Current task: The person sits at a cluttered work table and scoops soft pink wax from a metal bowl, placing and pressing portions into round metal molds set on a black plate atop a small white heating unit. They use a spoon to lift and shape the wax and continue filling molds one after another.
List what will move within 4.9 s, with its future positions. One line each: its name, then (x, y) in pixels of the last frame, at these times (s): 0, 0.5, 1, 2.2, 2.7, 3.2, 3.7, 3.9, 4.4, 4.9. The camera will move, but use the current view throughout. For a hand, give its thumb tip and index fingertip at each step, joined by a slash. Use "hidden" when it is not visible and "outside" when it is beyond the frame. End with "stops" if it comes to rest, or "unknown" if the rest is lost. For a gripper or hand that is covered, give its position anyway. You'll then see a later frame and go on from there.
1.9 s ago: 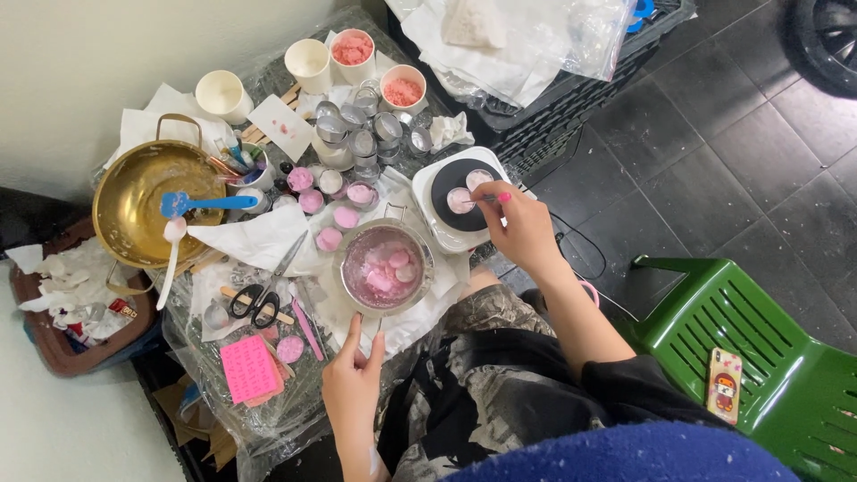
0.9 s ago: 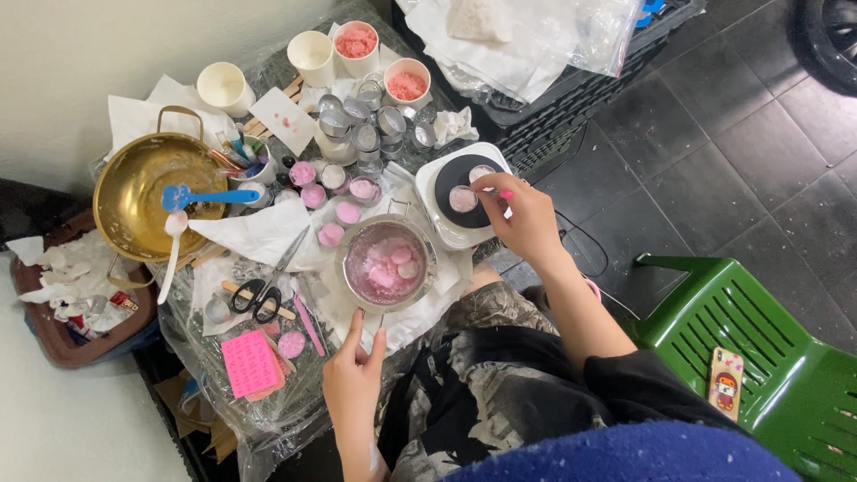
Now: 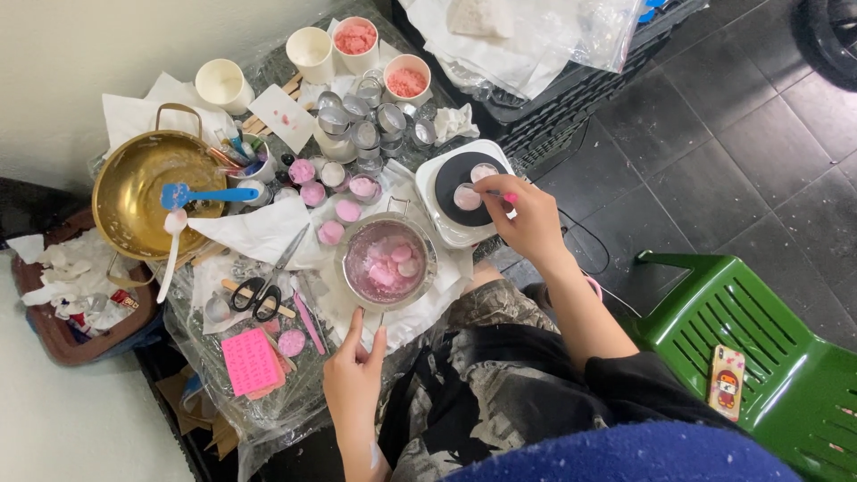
thin metal tool with pink handle: (495, 193) (503, 190) (498, 193) (505, 203) (499, 198) (505, 206) (508, 209) (510, 205) (524, 178) (515, 178)
right hand: (486, 196)/(479, 185) (492, 191)/(487, 181) (487, 198)/(481, 188) (495, 205)/(491, 194) (490, 200)/(483, 190) (495, 210)/(490, 200) (498, 212)/(490, 201) (497, 209)/(491, 200) (511, 179)/(509, 171) (506, 180)/(502, 174)

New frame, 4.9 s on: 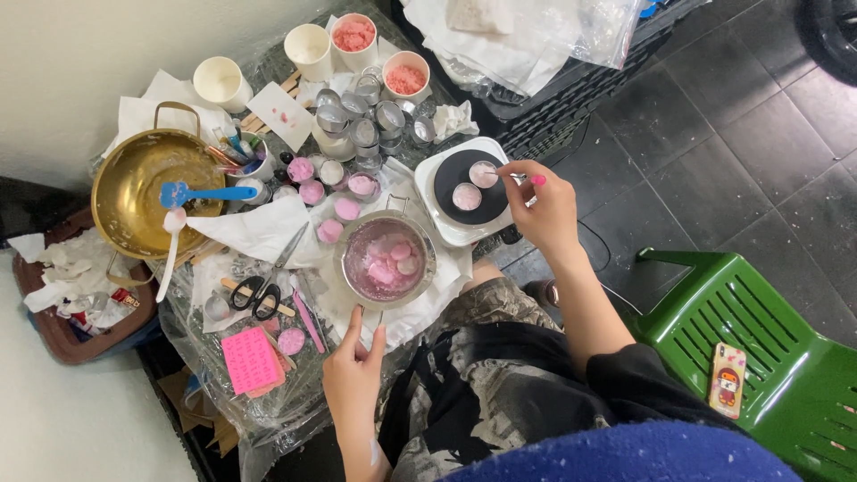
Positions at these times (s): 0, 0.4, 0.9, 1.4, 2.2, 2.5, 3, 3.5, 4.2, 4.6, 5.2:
thin metal tool with pink handle: (516, 175) (528, 169) (519, 175) (494, 189) (504, 200) (500, 199) (500, 196) (505, 191) (496, 176) (478, 185) (492, 197)
right hand: (507, 177)/(503, 171) (511, 170)/(508, 167) (509, 179)/(504, 170) (484, 197)/(481, 184) (492, 202)/(488, 193) (489, 201)/(484, 194) (489, 199)/(485, 193) (495, 197)/(492, 188) (482, 185)/(482, 172) (468, 193)/(466, 186) (484, 209)/(477, 201)

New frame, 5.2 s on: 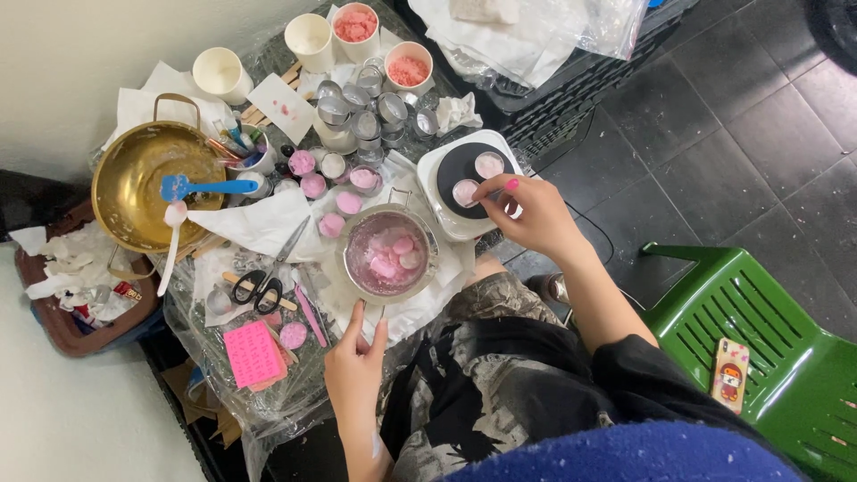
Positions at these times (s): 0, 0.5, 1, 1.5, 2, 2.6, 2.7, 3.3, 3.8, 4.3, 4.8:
thin metal tool with pink handle: (495, 191) (510, 181) (502, 184) (528, 159) (532, 159) (529, 163) (526, 164) (522, 162) (521, 161) (532, 154) (529, 164)
right hand: (487, 204)/(480, 196) (500, 190)/(493, 182) (492, 193)/(491, 189) (516, 164)/(514, 158) (520, 163)/(517, 156) (514, 166)/(513, 159) (514, 167)/(514, 162) (509, 168)/(508, 161) (507, 168)/(506, 161) (515, 161)/(514, 162) (512, 169)/(506, 169)

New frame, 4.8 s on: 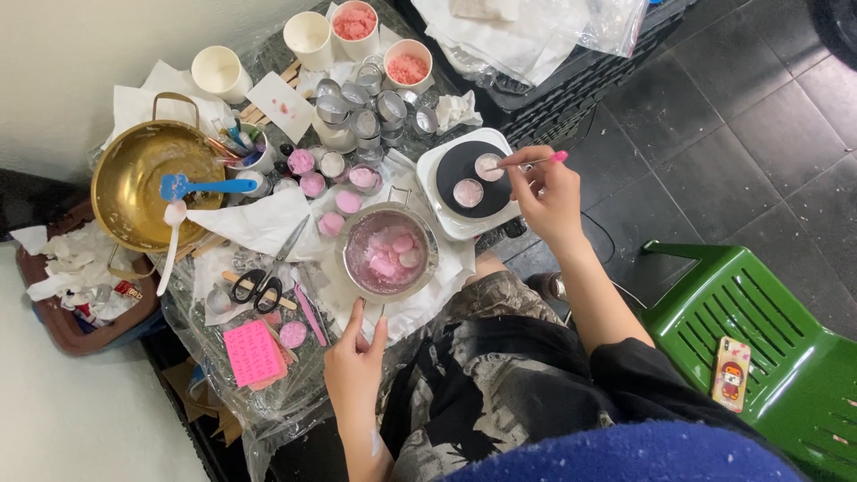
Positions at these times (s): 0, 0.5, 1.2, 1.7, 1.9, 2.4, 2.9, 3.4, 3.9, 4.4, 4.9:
thin metal tool with pink handle: (529, 162) (498, 185) (501, 179) (506, 182) (505, 169) (539, 172) (531, 169) (530, 155) (528, 157) (505, 152) (510, 168)
right hand: (512, 167)/(506, 167) (488, 194)/(486, 186) (488, 191)/(487, 182) (492, 190)/(488, 181) (489, 180)/(487, 170) (522, 178)/(516, 171) (520, 168)/(518, 164) (517, 155)/(517, 154) (515, 155)/(516, 152) (494, 155)/(494, 147) (499, 174)/(498, 169)

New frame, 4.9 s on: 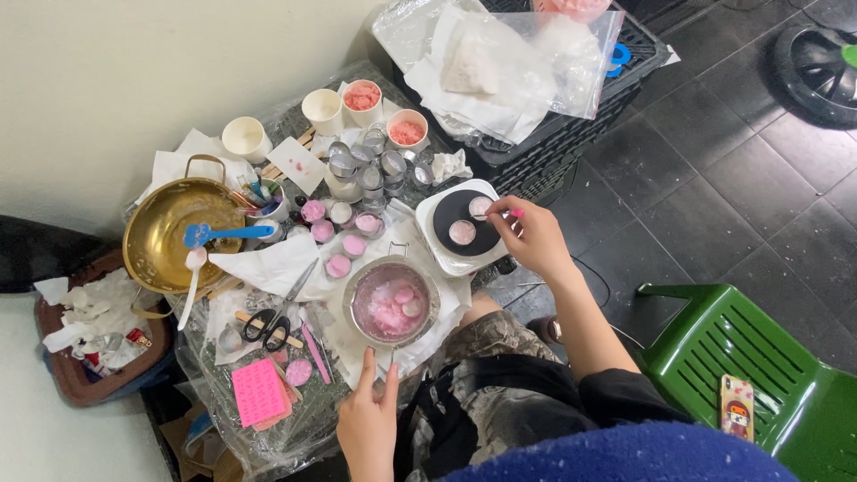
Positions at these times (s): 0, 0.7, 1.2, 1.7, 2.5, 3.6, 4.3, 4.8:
thin metal tool with pink handle: (501, 213) (520, 212) (525, 203) (522, 208) (521, 209) (515, 216) (506, 204) (503, 207)
right hand: (491, 218)/(490, 214) (510, 214)/(507, 210) (516, 205)/(514, 202) (514, 209)/(513, 205) (513, 209)/(511, 204) (510, 218)/(508, 212) (500, 205)/(499, 201) (496, 210)/(494, 203)

